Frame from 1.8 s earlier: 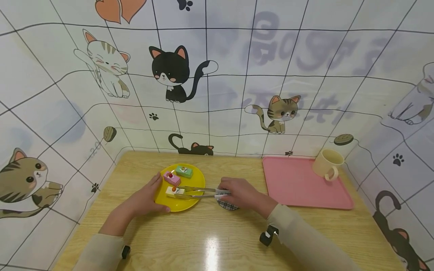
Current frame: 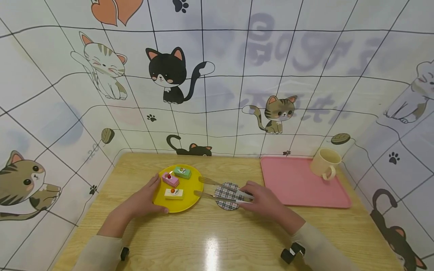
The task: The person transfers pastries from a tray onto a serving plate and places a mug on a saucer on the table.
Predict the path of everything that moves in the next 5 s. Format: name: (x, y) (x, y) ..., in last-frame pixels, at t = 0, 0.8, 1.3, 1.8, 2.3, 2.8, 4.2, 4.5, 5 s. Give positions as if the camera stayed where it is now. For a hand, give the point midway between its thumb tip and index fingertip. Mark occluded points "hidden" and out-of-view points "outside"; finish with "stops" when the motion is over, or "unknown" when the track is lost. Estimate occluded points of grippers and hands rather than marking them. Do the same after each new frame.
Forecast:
metal tongs: (231, 195) (268, 194) (286, 198) (303, 201) (314, 206) (319, 208) (321, 209) (323, 211) (323, 211)
right hand: (241, 200) (280, 202) (297, 206) (314, 211) (325, 216) (330, 220) (329, 217) (332, 204) (334, 182)

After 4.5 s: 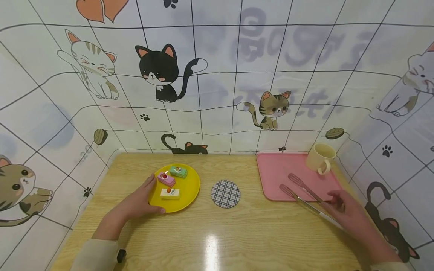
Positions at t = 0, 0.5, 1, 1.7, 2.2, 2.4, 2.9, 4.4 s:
pale yellow mug: (321, 158) (321, 158) (321, 158) (321, 158) (321, 158) (322, 158) (320, 157) (294, 160)
right hand: (327, 199) (329, 177) (333, 166) (330, 163) (330, 165) (331, 166) (331, 165) (310, 171)

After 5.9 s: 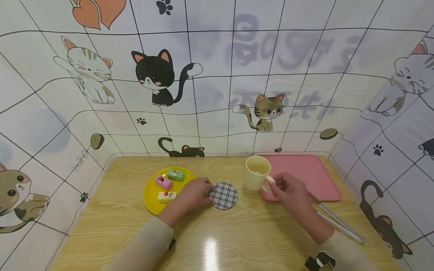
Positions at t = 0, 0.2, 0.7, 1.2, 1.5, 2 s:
pale yellow mug: (257, 173) (250, 175) (237, 181) (229, 186) stops
right hand: (273, 184) (266, 186) (253, 192) (245, 196) stops

